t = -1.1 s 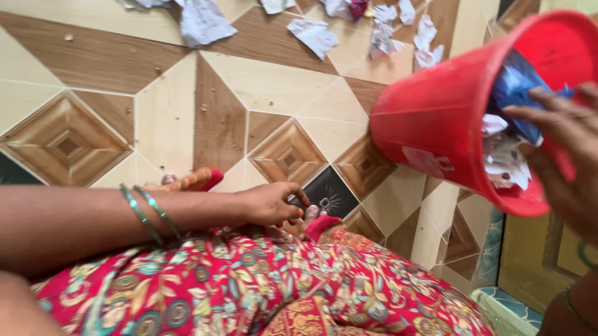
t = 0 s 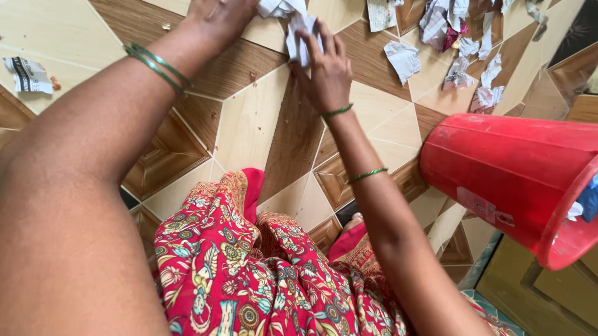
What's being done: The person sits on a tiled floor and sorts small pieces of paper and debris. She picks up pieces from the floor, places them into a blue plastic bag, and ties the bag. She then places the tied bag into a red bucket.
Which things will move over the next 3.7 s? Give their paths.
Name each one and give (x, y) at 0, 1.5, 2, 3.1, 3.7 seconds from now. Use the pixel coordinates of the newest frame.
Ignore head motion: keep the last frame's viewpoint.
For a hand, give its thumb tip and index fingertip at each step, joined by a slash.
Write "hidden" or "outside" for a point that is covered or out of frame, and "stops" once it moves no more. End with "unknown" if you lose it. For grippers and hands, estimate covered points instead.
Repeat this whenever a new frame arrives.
crumpled white paper scrap: (301, 37) (379, 129) (400, 155) (403, 147) (402, 135)
flat folded white paper piece: (278, 7) (359, 88) (396, 119) (401, 103) (395, 94)
left hand: outside/(243, 6) (373, 87)/(368, 82) (400, 113)/(398, 125) (390, 95)/(398, 96) (386, 135)/(375, 118)
right hand: (294, 63)/(304, 34) (389, 131)/(395, 129) (418, 166)/(416, 166) (424, 178)/(420, 138) (494, 184)/(504, 187)

